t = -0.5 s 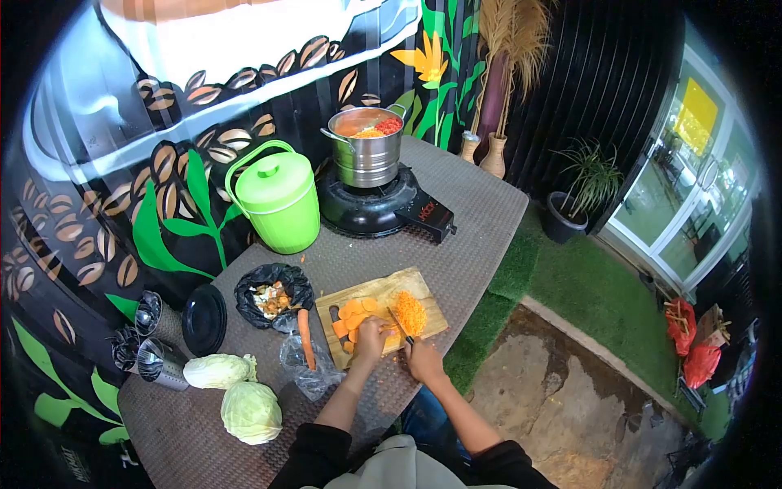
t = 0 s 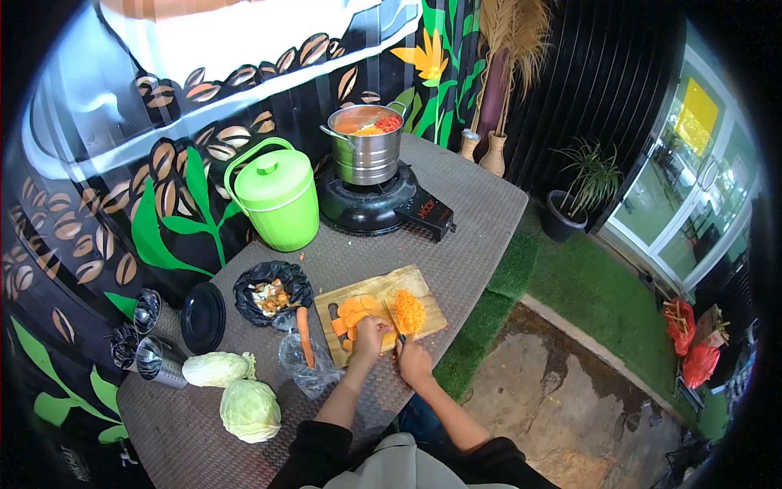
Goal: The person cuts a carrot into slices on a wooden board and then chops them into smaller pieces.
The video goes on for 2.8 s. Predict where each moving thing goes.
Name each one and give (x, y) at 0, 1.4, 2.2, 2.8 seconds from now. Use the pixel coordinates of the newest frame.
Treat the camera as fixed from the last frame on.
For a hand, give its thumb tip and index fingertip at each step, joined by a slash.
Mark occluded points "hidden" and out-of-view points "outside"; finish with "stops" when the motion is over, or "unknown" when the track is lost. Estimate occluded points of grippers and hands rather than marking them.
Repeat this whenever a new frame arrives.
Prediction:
left hand: (391, 328)/(389, 325) (381, 330)/(382, 328) (381, 329)/(379, 323) (368, 323)/(374, 321)

